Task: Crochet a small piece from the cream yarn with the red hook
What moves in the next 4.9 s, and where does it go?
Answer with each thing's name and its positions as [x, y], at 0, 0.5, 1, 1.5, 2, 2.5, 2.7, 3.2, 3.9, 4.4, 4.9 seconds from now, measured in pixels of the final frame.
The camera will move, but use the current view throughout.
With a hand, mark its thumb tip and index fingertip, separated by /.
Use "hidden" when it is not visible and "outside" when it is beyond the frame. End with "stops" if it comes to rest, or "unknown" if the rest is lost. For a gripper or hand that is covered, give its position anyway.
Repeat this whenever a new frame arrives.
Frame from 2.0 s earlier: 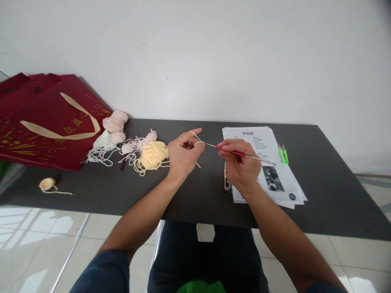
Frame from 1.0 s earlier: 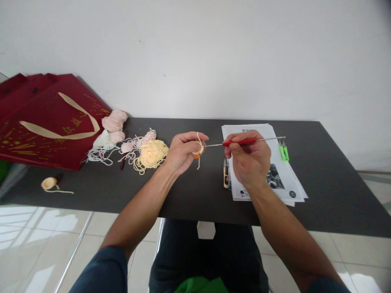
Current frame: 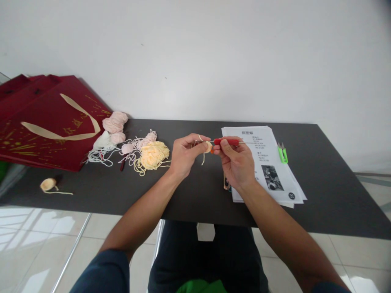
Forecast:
red crochet hook: [226, 142] [224, 142] [223, 151] [226, 143] [233, 141] [237, 144] [236, 144] [233, 141] [224, 142] [222, 142] [229, 142]
small cream crochet piece with orange marker: [208, 146] [206, 146] [205, 144] [204, 145] [204, 146] [200, 147] [198, 150] [198, 148] [206, 146] stops
left hand: [211, 144]/[209, 140] [212, 146]/[208, 131] [209, 140]/[202, 126] [208, 141]/[203, 126] [209, 144]/[204, 127] [204, 146]/[203, 128] [201, 148]/[206, 133] [202, 146]/[205, 138] [211, 143]/[209, 140] [210, 145]/[205, 127] [209, 144]/[203, 127]
right hand: [221, 139]/[223, 139] [220, 139]/[222, 140] [215, 151]/[214, 143] [220, 143]/[223, 140] [227, 140]/[233, 140] [227, 144]/[234, 143] [228, 143]/[234, 143] [229, 139]/[233, 140] [222, 139]/[223, 140] [220, 140]/[222, 140] [224, 140]/[230, 141]

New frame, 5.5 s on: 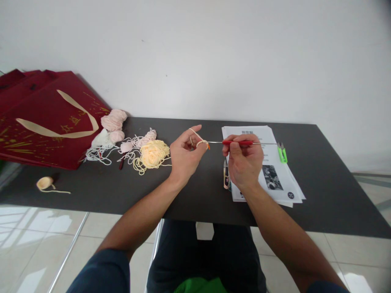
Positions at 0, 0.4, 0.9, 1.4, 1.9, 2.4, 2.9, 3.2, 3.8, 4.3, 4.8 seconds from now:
red crochet hook: [238, 142] [237, 145] [227, 159] [222, 154] [232, 142] [235, 149] [238, 146] [240, 147] [233, 140] [228, 141] [228, 141]
small cream crochet piece with orange marker: [205, 145] [203, 144] [200, 141] [200, 137] [205, 142] [202, 146] [201, 149] [199, 152] [207, 146] stops
left hand: [208, 142]/[202, 127] [207, 141]/[201, 128] [203, 139]/[196, 128] [202, 135]/[195, 122] [209, 141]/[202, 124] [203, 144]/[203, 129] [203, 146]/[206, 135] [202, 149]/[207, 139] [211, 145]/[209, 138] [210, 144]/[209, 138] [211, 141]/[205, 125]
right hand: [230, 142]/[237, 142] [229, 144]/[235, 143] [219, 157]/[218, 153] [213, 155]/[214, 148] [225, 142]/[228, 140] [226, 147]/[228, 148] [228, 146]/[234, 146] [229, 146]/[235, 146] [229, 138]/[230, 138] [225, 137]/[226, 138] [223, 139]/[225, 138]

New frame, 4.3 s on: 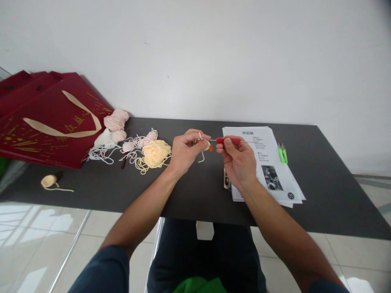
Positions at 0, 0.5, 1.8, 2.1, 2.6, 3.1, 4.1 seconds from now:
red crochet hook: [228, 141] [228, 141] [237, 140] [238, 144] [236, 144] [235, 142] [224, 142]
small cream crochet piece with orange marker: [206, 145] [208, 144] [202, 145] [199, 149] [195, 151] [197, 149] [205, 145]
left hand: [210, 144]/[209, 138] [212, 141]/[206, 125] [207, 143]/[204, 126] [204, 147]/[207, 131] [198, 151]/[208, 141] [201, 149]/[206, 141] [210, 145]/[209, 128]
right hand: [225, 137]/[226, 138] [224, 139]/[225, 138] [230, 140]/[236, 139] [231, 142]/[235, 143] [231, 143]/[234, 144] [232, 143]/[234, 142] [222, 139]/[222, 139]

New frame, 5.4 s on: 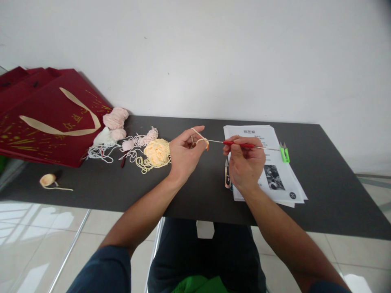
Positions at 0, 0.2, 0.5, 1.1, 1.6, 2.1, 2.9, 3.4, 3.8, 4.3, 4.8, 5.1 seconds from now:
red crochet hook: [239, 144] [238, 147] [232, 152] [222, 153] [235, 145] [240, 145] [231, 140] [229, 140] [226, 146] [228, 143] [238, 139] [240, 142]
small cream crochet piece with orange marker: [205, 143] [203, 142] [200, 141] [202, 135] [207, 143] [204, 146] [207, 144] [207, 143] [207, 141] [205, 143] [205, 144] [202, 145]
left hand: [208, 140]/[205, 127] [206, 140]/[203, 128] [202, 138]/[201, 135] [203, 134]/[197, 122] [210, 141]/[205, 125] [205, 143]/[208, 129] [211, 142]/[210, 137] [212, 140]/[207, 125] [209, 137]/[204, 125] [209, 139]/[205, 124] [210, 142]/[208, 125] [208, 142]/[208, 127]
right hand: [231, 142]/[236, 144] [230, 144]/[235, 144] [224, 149]/[228, 147] [213, 154]/[216, 148] [227, 143]/[230, 143] [232, 142]/[238, 143] [228, 137]/[229, 138] [227, 137]/[227, 137] [220, 146]/[221, 139] [222, 143]/[223, 139] [234, 138]/[237, 139] [234, 140]/[238, 140]

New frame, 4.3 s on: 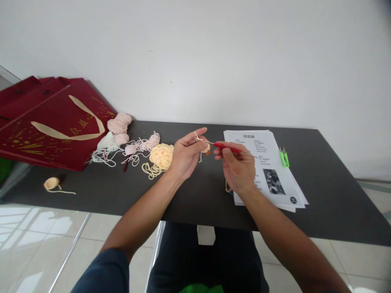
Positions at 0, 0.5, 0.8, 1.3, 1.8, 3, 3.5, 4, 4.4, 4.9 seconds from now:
red crochet hook: [227, 148] [237, 144] [239, 146] [238, 147] [225, 145] [246, 164] [240, 157] [233, 150] [210, 138] [208, 128]
small cream crochet piece with orange marker: [205, 147] [205, 149] [202, 149] [198, 151] [207, 148] [221, 173] [214, 167] [206, 160] [197, 149] [195, 144]
cream yellow yarn ball: [162, 156] [162, 156] [162, 156] [162, 156] [162, 156] [162, 156] [162, 156] [164, 164] [187, 166] [193, 161]
left hand: [209, 143]/[206, 129] [210, 147]/[208, 131] [208, 147]/[208, 132] [203, 150]/[208, 143] [215, 150]/[213, 141] [223, 163]/[228, 159] unknown
right hand: [222, 148]/[223, 144] [233, 143]/[236, 144] [233, 145]/[237, 145] [234, 145]/[237, 145] [224, 144]/[224, 143] [205, 164]/[202, 159] unknown

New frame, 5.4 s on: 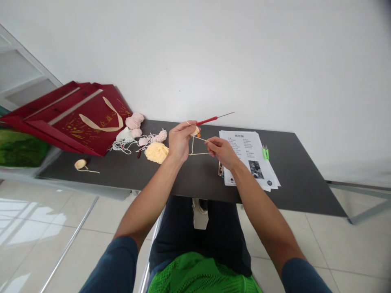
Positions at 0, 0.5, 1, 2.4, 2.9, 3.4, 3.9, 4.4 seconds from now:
red crochet hook: [207, 120] [217, 127] [221, 130] [224, 133] [223, 134] [219, 137] [222, 135] [223, 137]
small cream crochet piece with orange marker: [195, 131] [207, 133] [208, 134] [204, 137] stops
left hand: [197, 126]/[195, 123] [209, 130]/[208, 126] [212, 133]/[211, 125] [207, 135]/[205, 127] [207, 135]/[204, 127] [205, 133]/[201, 125] stops
right hand: [206, 143]/[205, 145] [216, 143]/[214, 136] [219, 127]/[217, 130] [221, 131]/[222, 133] [220, 133]/[221, 134] [214, 137]/[216, 134] [219, 133]/[220, 135] [218, 136]/[219, 136]

